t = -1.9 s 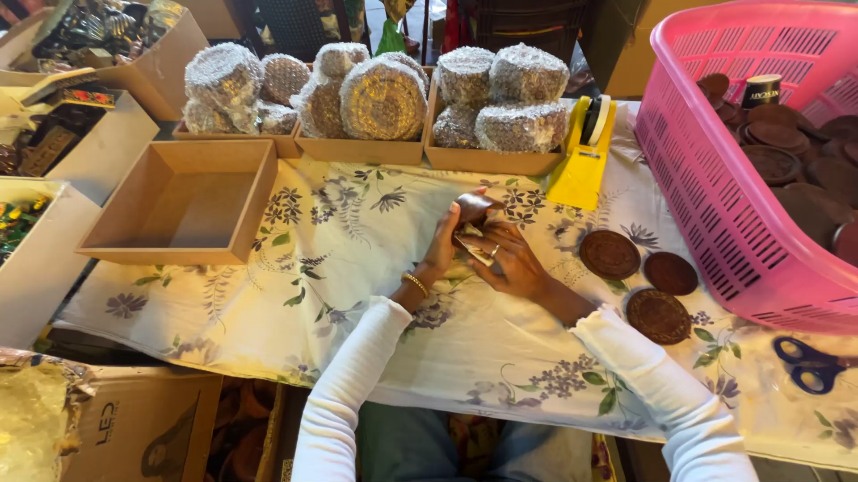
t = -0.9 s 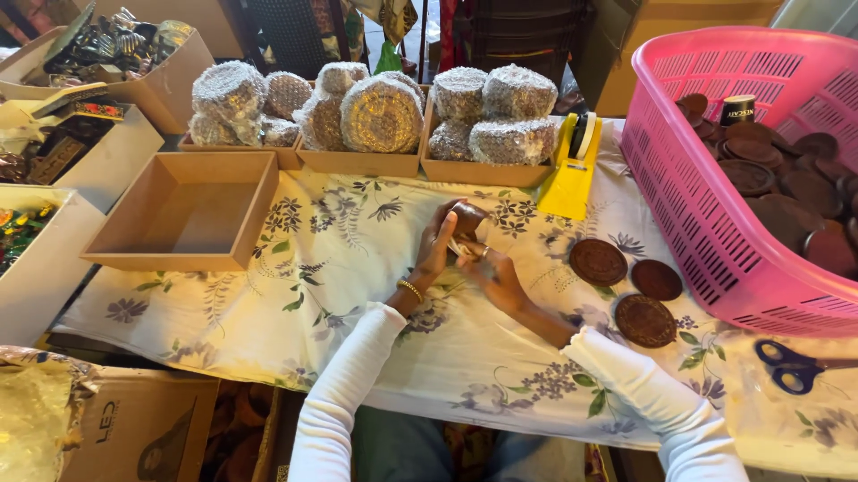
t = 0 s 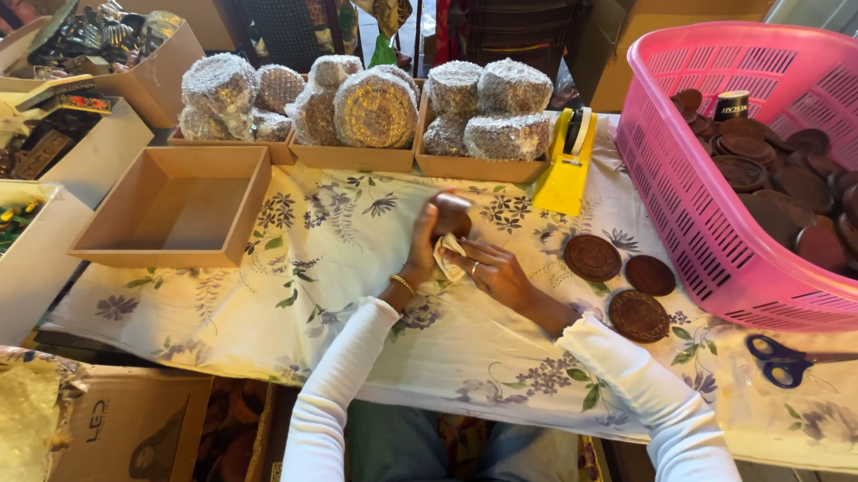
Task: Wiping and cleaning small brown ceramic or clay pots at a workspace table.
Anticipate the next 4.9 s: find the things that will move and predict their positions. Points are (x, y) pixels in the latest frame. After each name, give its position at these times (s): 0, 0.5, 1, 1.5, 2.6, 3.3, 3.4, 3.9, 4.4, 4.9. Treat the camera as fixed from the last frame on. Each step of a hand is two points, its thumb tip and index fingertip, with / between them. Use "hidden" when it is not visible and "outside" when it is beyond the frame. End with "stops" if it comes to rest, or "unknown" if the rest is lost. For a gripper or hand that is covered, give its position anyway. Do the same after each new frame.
small brown clay pot: (450, 218) (469, 228) (451, 228) (454, 221) (455, 220) (460, 217) (459, 217) (460, 220) (461, 221) (471, 222)
stained white wiping cloth: (449, 257) (453, 270) (478, 236) (453, 249) (471, 233) (457, 247) (457, 246) (458, 247) (460, 243) (465, 246)
left hand: (430, 206)/(453, 189) (453, 218)/(478, 206) (428, 201)/(464, 196) (423, 202)/(463, 197) (449, 210)/(460, 198) (449, 209)/(463, 197) (443, 206)/(461, 196) (443, 206)/(463, 205) (442, 205)/(467, 210) (449, 213)/(455, 210)
right hand: (468, 264)/(445, 250) (460, 272)/(448, 259) (488, 245)/(482, 241) (453, 268)/(447, 237) (472, 253)/(468, 236) (449, 271)/(448, 241) (450, 265)/(445, 237) (455, 271)/(448, 242) (454, 273)/(448, 242) (472, 261)/(464, 245)

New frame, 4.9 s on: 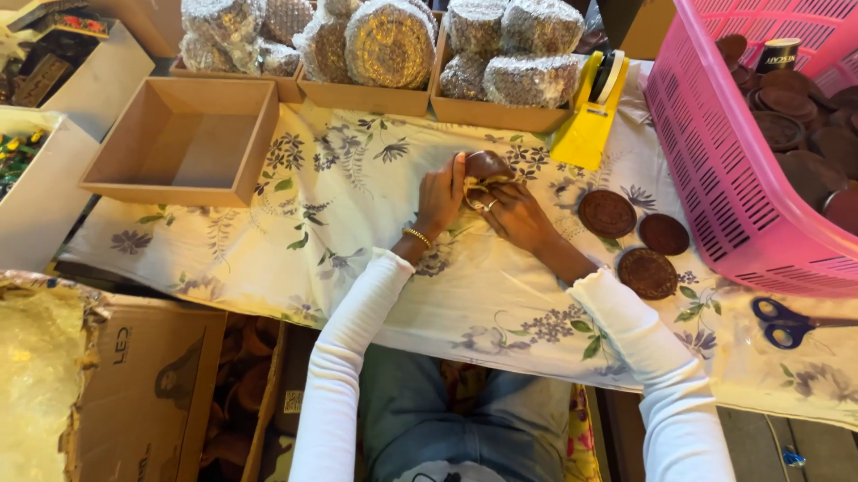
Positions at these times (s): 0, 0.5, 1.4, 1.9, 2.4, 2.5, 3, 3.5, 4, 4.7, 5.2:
small brown clay pot: (485, 170) (476, 161) (454, 149) (449, 150) (450, 165) (447, 164) (448, 158) (448, 159) (452, 167) (448, 163) (442, 158)
stained white wiping cloth: (477, 195) (473, 197) (456, 178) (447, 179) (440, 194) (440, 194) (453, 184) (480, 151) (472, 162) (465, 156) (459, 166)
left hand: (463, 159)/(468, 157) (459, 159)/(460, 138) (426, 141)/(459, 138) (419, 140)/(453, 139) (417, 144)/(445, 138) (417, 143)/(452, 137) (424, 142)/(452, 134) (423, 140)/(455, 136) (432, 144)/(456, 144) (425, 142)/(449, 139) (421, 141)/(440, 140)
right hand: (483, 212)/(476, 195) (466, 218)/(467, 190) (450, 198)/(444, 176) (435, 197)/(438, 173) (434, 211)/(432, 180) (437, 213)/(431, 185) (438, 207)/(440, 179) (464, 176)/(462, 152) (471, 179)/(461, 175) (458, 180)/(464, 161) (436, 194)/(446, 186)

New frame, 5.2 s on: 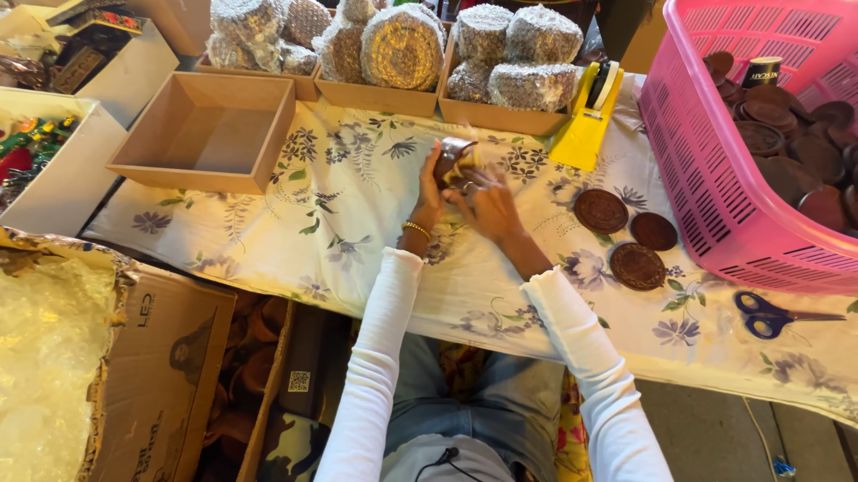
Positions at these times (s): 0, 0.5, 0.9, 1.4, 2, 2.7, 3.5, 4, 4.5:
small brown clay pot: (453, 161) (457, 159) (464, 161) (472, 156) (463, 158) (468, 168) (482, 164) (458, 161) (458, 160)
stained white wiping cloth: (471, 167) (479, 156) (473, 181) (470, 186) (486, 151) (499, 157) (471, 177) (517, 149) (496, 141)
left hand: (434, 144)/(451, 144) (441, 144)/(464, 143) (455, 147)/(463, 141) (466, 147)/(468, 141) (451, 143)/(470, 141) (448, 146)/(476, 147) (459, 145)/(489, 151) (432, 135)/(460, 140) (430, 136)/(463, 139)
right hand: (448, 193)/(457, 187) (457, 191)/(461, 177) (463, 195)/(466, 170) (466, 195)/(479, 187) (485, 193)/(473, 179) (498, 192)/(479, 175) (475, 214)/(462, 193) (526, 175)/(523, 145) (500, 188)/(490, 166)

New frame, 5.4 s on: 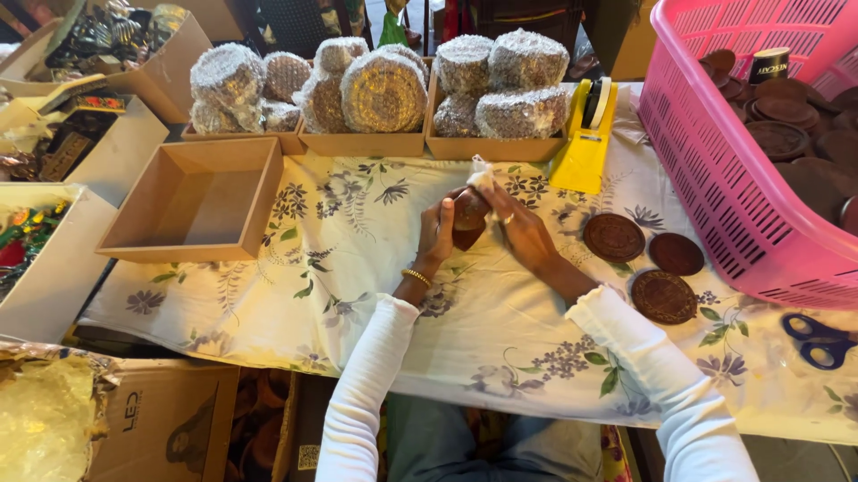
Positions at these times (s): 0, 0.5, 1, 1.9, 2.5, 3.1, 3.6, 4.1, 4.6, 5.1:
small brown clay pot: (466, 216) (488, 208) (459, 206) (474, 223) (470, 217) hidden hidden (494, 218) (485, 220) (485, 217)
stained white wiping cloth: (481, 179) (495, 185) (472, 183) (484, 196) (485, 202) (477, 199) (469, 195) (513, 219) (502, 217) (500, 222)
left hand: (449, 198)/(467, 189) (499, 236)/(476, 176) (489, 223)/(442, 167) (475, 233)/(476, 196) (477, 222)/(476, 190) (472, 227)/(471, 190) (474, 224)/(469, 202) (483, 234)/(492, 183) (493, 251)/(489, 180) (482, 235)/(481, 177)
right hand: (495, 222)/(488, 186) (510, 207)/(506, 184) (477, 227)/(473, 194) (481, 222)/(482, 193) (480, 222)/(481, 189) (473, 227)/(475, 191) (470, 233)/(464, 200) (516, 199)/(509, 194) (502, 214)/(503, 190) (507, 203)/(502, 192)

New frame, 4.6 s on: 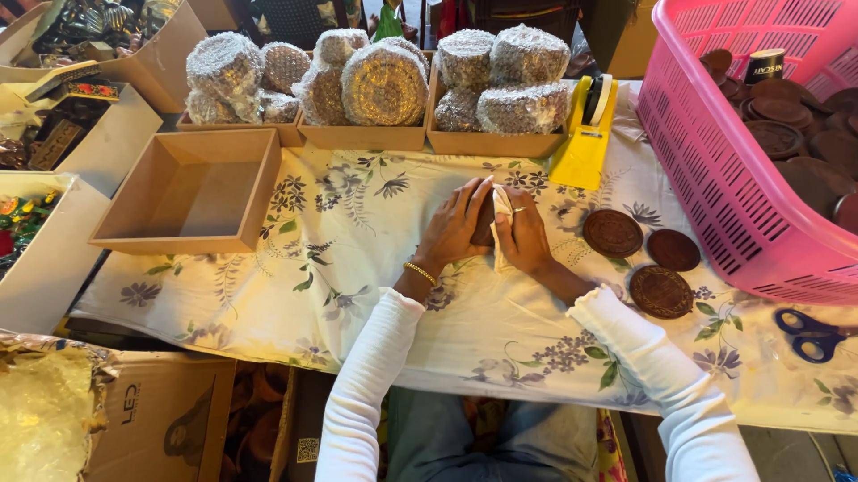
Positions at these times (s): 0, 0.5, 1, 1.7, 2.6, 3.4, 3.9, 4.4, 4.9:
stained white wiping cloth: (501, 214) (498, 220) (512, 216) (509, 218) (498, 217) (503, 212) (519, 222) (486, 191) (518, 207)
left hand: (491, 248)/(488, 177) (479, 232)/(479, 174) (499, 254)/(484, 200) (495, 237)/(485, 213) (491, 238)/(491, 220) (496, 234)/(472, 212) (513, 240)/(486, 211) (490, 223)/(465, 203) (497, 238)/(487, 201)
right hand: (501, 211)/(502, 187) (505, 200)/(500, 189) (510, 198)/(508, 218) (509, 191)/(503, 206) (490, 198)/(490, 198) (501, 206)/(501, 193) (499, 207)/(504, 210) (483, 212)/(483, 183) (519, 187)/(512, 211)

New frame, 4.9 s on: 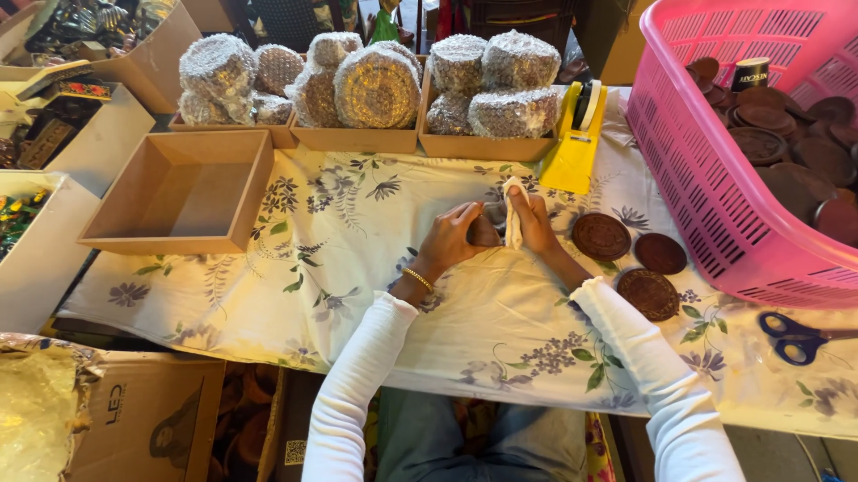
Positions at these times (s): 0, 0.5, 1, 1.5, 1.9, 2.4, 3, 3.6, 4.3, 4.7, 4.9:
small brown clay pot: (485, 225) (476, 222) (480, 223) (478, 217) (484, 214) (474, 211) (463, 209) (462, 210) (470, 208) (451, 213) (460, 210)
stained white wiping cloth: (513, 212) (501, 219) (506, 214) (508, 206) (516, 197) (494, 194) (480, 220) (480, 196) (475, 240) (467, 236) (462, 225)
left hand: (492, 242)/(482, 205) (491, 244)/(474, 212) (496, 245)/(479, 217) (493, 236)/(469, 188) (500, 237)/(468, 175) (494, 232)/(466, 188) (474, 207)/(469, 176) (461, 199)/(451, 185) (472, 215)/(473, 189) (423, 191)/(471, 188) (433, 185)/(483, 190)
right hand: (515, 191)/(508, 215) (507, 206)/(497, 199) (502, 200)/(503, 219) (511, 191)/(498, 186) (517, 185)/(505, 189) (510, 190)/(501, 183) (495, 209)/(491, 212) (492, 200)/(489, 192) (473, 226)/(480, 229) (455, 248)/(460, 223) (467, 251)/(470, 229)

